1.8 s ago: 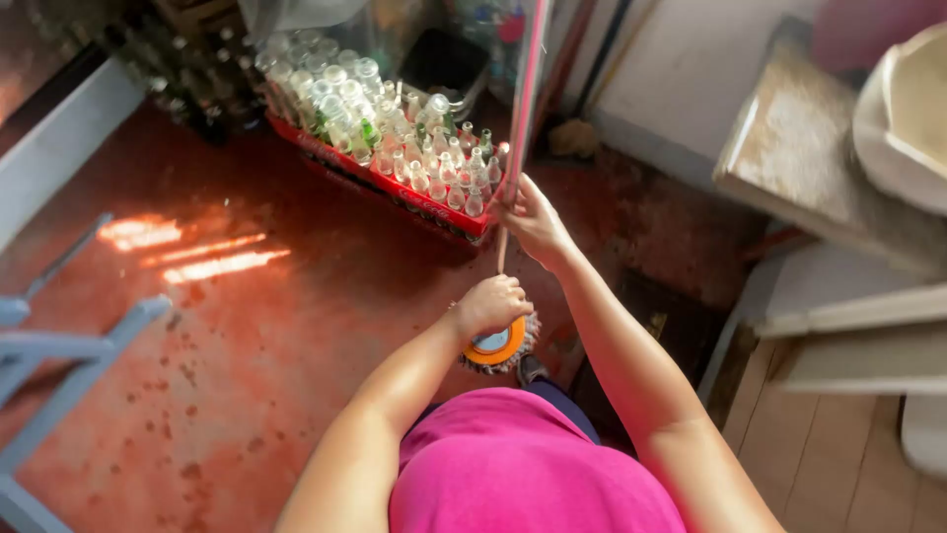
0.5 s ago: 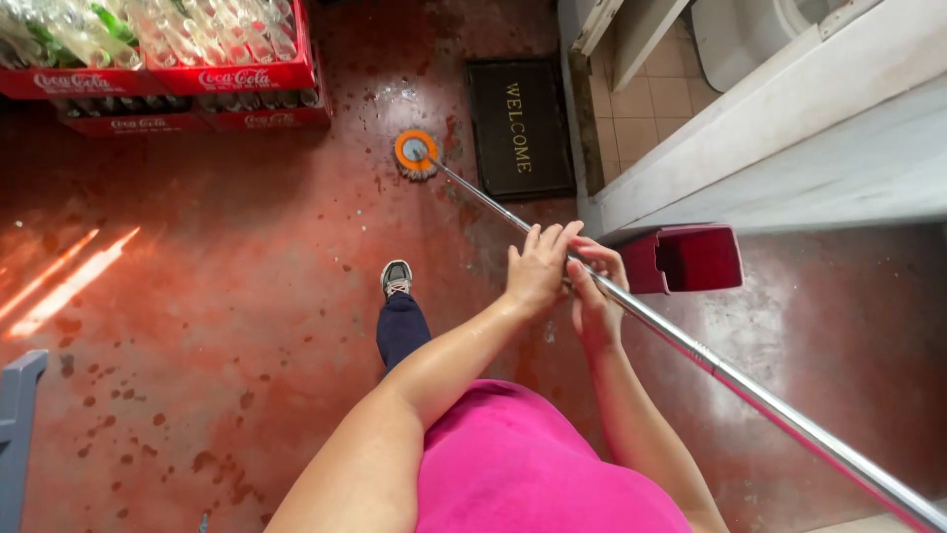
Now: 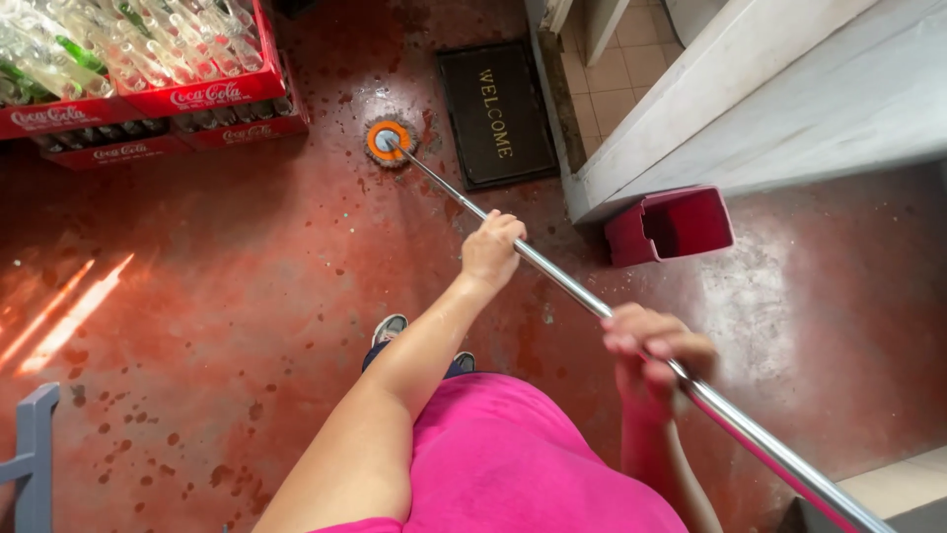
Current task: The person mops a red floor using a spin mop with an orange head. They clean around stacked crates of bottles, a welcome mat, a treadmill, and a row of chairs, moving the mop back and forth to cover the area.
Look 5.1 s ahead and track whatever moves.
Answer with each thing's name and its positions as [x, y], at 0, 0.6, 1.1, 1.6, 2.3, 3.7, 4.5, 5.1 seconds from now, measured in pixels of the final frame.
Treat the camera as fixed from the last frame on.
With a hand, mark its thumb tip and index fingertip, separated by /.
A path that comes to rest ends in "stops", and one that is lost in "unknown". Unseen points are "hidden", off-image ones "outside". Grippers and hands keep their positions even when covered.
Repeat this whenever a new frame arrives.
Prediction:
spin mop with orange head and metal handle: [511, 238] [399, 126] [381, 102] [431, 278] [366, 179] [449, 284] [368, 30] [524, 360]
left hand: [509, 244]/[519, 244] [459, 163]/[436, 152] [433, 131]/[414, 129] [493, 273]/[480, 279] [409, 184]/[403, 187] [464, 270]/[470, 231] [361, 223]/[358, 208] [552, 370]/[545, 327]
right hand: [658, 378]/[655, 353] [516, 260]/[504, 254] [472, 161]/[463, 197] outside [455, 365]/[475, 366] outside [382, 47]/[380, 77] [638, 516]/outside

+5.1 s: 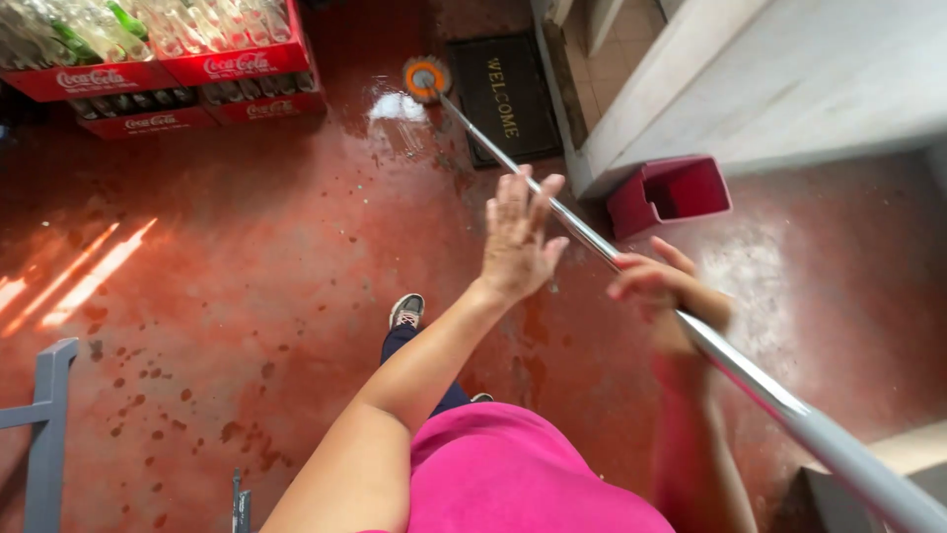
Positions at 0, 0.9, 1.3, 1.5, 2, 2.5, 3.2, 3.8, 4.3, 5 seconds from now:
spin mop with orange head and metal handle: [540, 190] [535, 160] [521, 127] [535, 168] [540, 262] [482, 243] [307, 139] [265, 44] [265, 14] outside
left hand: [562, 242]/[558, 175] [564, 182]/[543, 183] [540, 151]/[527, 161] [572, 183]/[562, 200] [556, 239]/[544, 256] [500, 222]/[493, 238] [363, 146]/[357, 156] [294, 61]/[292, 72] [294, 54]/[293, 61] [208, 19]/[211, 35]
right hand: [644, 278]/[628, 306] [607, 215]/[587, 250] [613, 185]/[591, 227] [750, 288]/[691, 307] [814, 410]/[752, 405] [705, 358]/[674, 359] [448, 122]/[467, 160] outside/[369, 5] outside outside

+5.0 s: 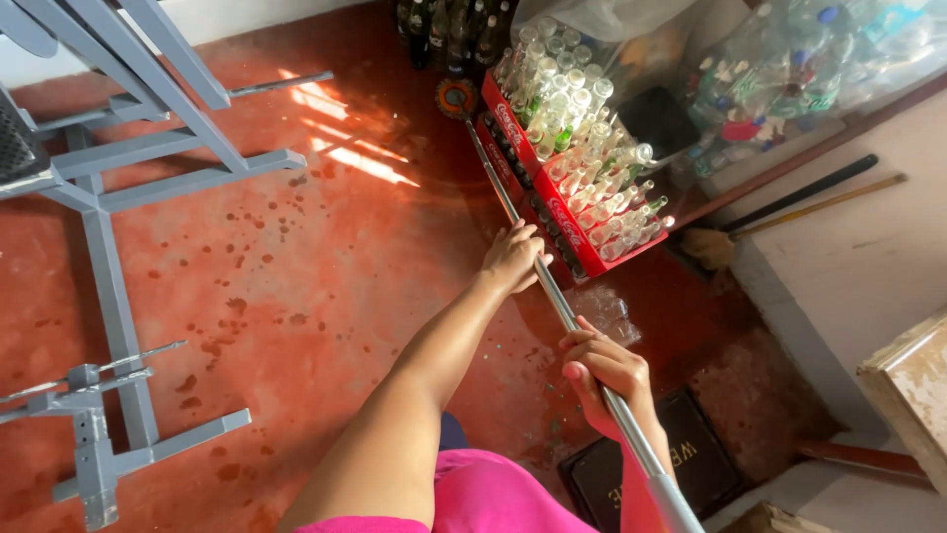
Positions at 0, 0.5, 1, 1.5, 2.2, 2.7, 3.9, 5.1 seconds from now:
spin mop with orange head and metal handle: [521, 230] [584, 324] [656, 373] [622, 338] [610, 273] [474, 98] [717, 308] [479, 68]
left hand: [550, 259]/[540, 260] [598, 313]/[593, 330] [654, 367]/[651, 358] [639, 337]/[623, 338] [641, 281]/[632, 289] [515, 135]/[506, 149] [750, 312]/[745, 321] [523, 109]/[519, 114]
right hand: [563, 361]/[569, 380] outside outside [744, 517]/[735, 513] [758, 426]/[748, 431] [535, 165]/[540, 188] outside [571, 95]/[566, 129]

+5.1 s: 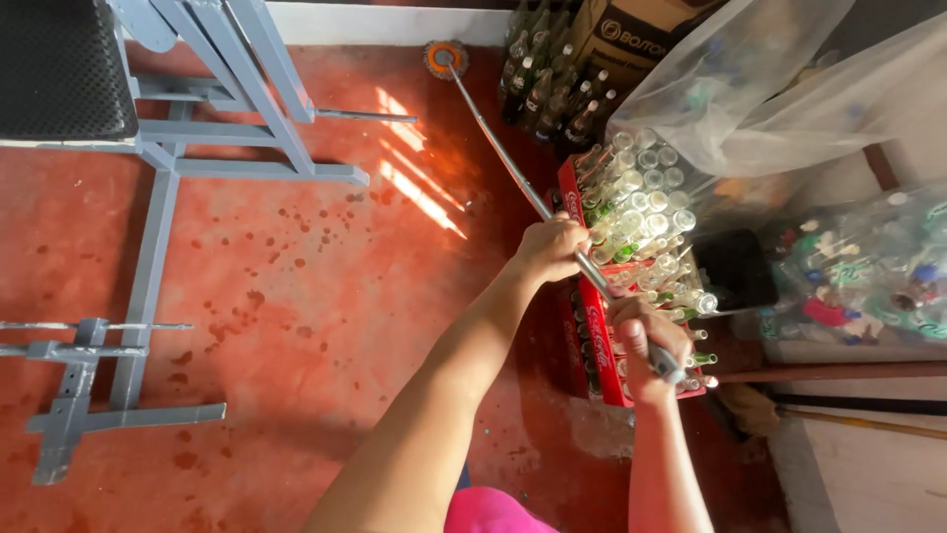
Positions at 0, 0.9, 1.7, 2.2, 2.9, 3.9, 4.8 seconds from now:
spin mop with orange head and metal handle: [545, 215] outside [473, 264] [509, 378] outside [409, 323] [387, 529]
left hand: [583, 252]/[577, 256] outside [510, 287]/[498, 297] [546, 385]/[544, 390] outside [459, 332]/[448, 337] [452, 484]/[442, 494]
right hand: [628, 318]/[612, 343] outside [502, 408]/[515, 411] outside outside [432, 522]/[453, 513] outside

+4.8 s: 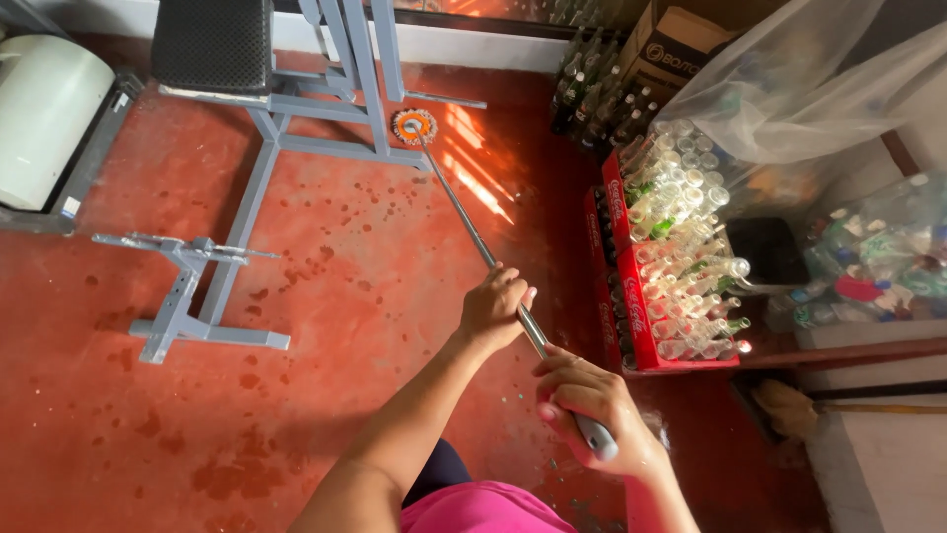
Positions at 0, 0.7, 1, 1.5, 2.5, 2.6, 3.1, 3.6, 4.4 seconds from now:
spin mop with orange head and metal handle: [491, 264] [431, 168] [469, 173] [524, 178] [559, 469] [538, 424] [491, 488] [465, 500] [453, 456]
left hand: [526, 290]/[517, 302] [458, 205]/[449, 205] [495, 216]/[484, 217] [536, 231]/[533, 219] [598, 443]/[591, 456] [569, 414]/[555, 422] [548, 466]/[527, 495] [527, 503]/[510, 519] [502, 421]/[488, 434]
right hand: [539, 411]/[553, 417] [423, 261]/[431, 261] [459, 266]/[469, 266] [513, 261]/[523, 262] outside outside outside outside outside

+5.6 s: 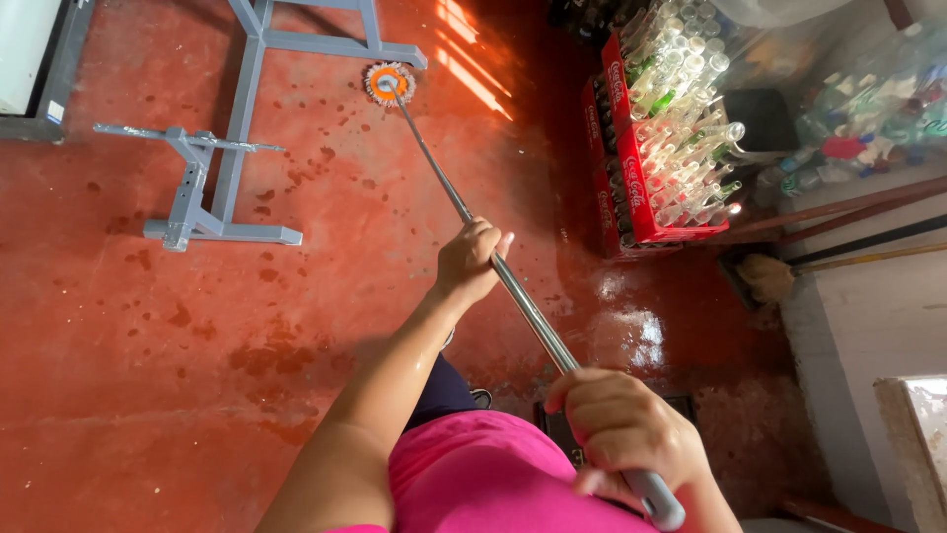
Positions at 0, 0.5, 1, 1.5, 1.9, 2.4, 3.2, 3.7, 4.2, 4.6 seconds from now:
spin mop with orange head and metal handle: [469, 221] [451, 229] [426, 224] [370, 184] [282, 118] [248, 135] [526, 272] [563, 268] [378, 247] [176, 211]
left hand: [504, 239]/[490, 254] [493, 240]/[483, 259] [470, 237]/[462, 250] [428, 212]/[423, 227] [358, 145]/[357, 159] [334, 174]/[317, 166] [588, 310]/[575, 308] [594, 316]/[585, 307] [448, 272]/[432, 299] [291, 238]/[289, 249]
right hand: [564, 481]/[607, 474] [590, 516]/[615, 496] [547, 457]/[574, 449] [470, 383]/[479, 376] [328, 258]/[365, 253] [262, 250]/[281, 241] [663, 473]/[635, 504] [634, 449]/[607, 471] [441, 482]/[464, 492] [109, 382]/[193, 405]

